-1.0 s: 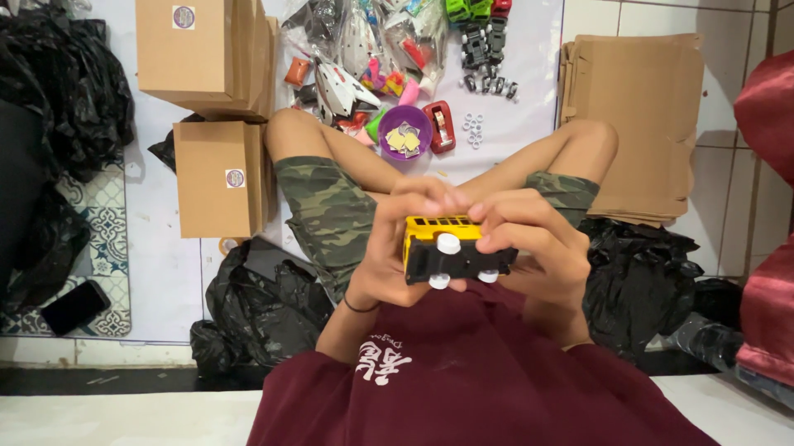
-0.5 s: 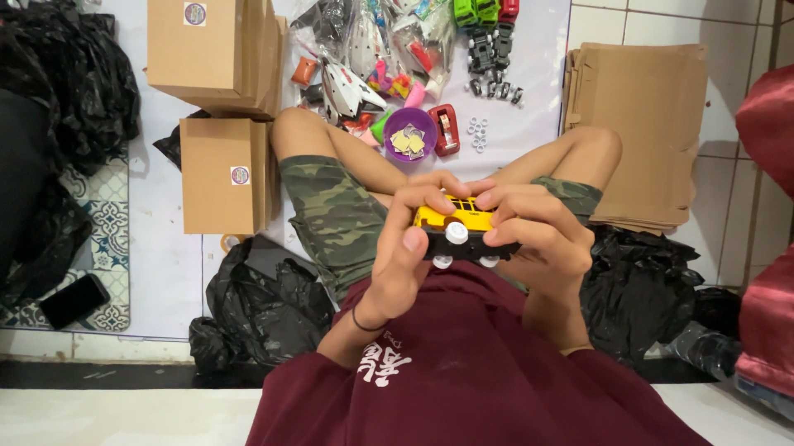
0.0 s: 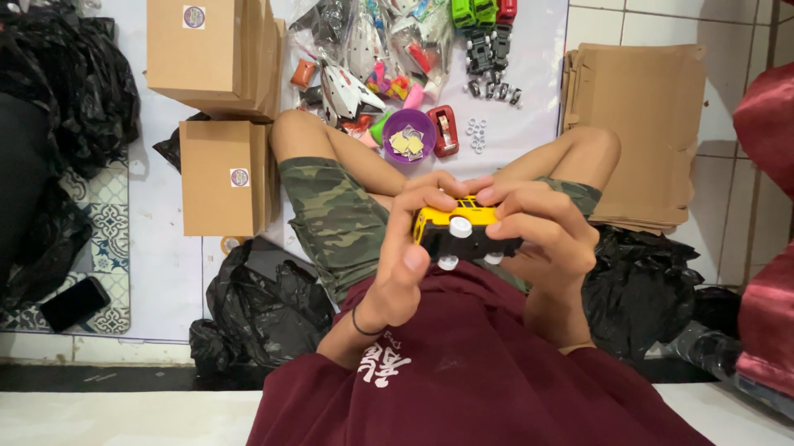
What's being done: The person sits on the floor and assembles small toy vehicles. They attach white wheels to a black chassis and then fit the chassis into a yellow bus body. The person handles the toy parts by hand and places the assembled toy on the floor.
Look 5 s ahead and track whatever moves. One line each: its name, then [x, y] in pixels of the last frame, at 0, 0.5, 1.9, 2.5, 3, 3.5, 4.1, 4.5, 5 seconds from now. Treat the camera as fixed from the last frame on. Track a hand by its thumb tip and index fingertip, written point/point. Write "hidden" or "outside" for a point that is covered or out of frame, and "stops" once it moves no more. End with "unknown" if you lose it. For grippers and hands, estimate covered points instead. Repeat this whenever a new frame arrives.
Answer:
yellow toy bus with white wheels: [464, 232] [464, 219] [444, 180] [452, 158] [464, 157] [477, 188] [543, 133] [540, 114] [542, 97]
left hand: [417, 252]/[454, 204] [458, 236]/[441, 162] [418, 162]/[409, 133] [453, 150]/[436, 108] [472, 155]/[446, 118] [430, 209]/[459, 98] [420, 253]/[478, 201] [405, 154]/[409, 150] [398, 162]/[399, 153]
right hand: [476, 230]/[489, 224] [453, 214]/[494, 203] [466, 180]/[454, 124] [497, 149]/[474, 141] [447, 179]/[476, 132] [480, 191]/[484, 184] [552, 136]/[537, 123] [535, 109]/[544, 120] [538, 94]/[570, 108]

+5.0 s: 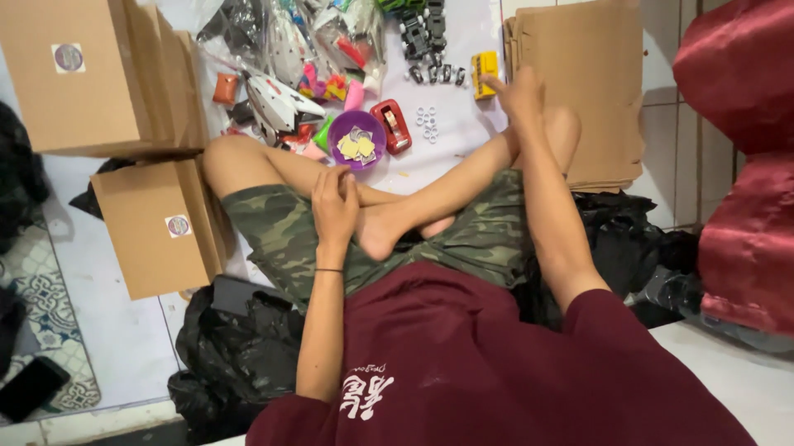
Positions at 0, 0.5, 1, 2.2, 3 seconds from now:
yellow toy bus with white wheels: [485, 74] [480, 18] outside [307, 154] [475, 197]
left hand: [349, 177]/[348, 168] [349, 165]/[349, 159] [348, 162]/[349, 158] [287, 165]/[272, 155] [483, 184]/[475, 166]
right hand: [481, 74]/[514, 83] [526, 59]/[528, 60] outside [316, 152]/[304, 139] [589, 263]/[605, 260]

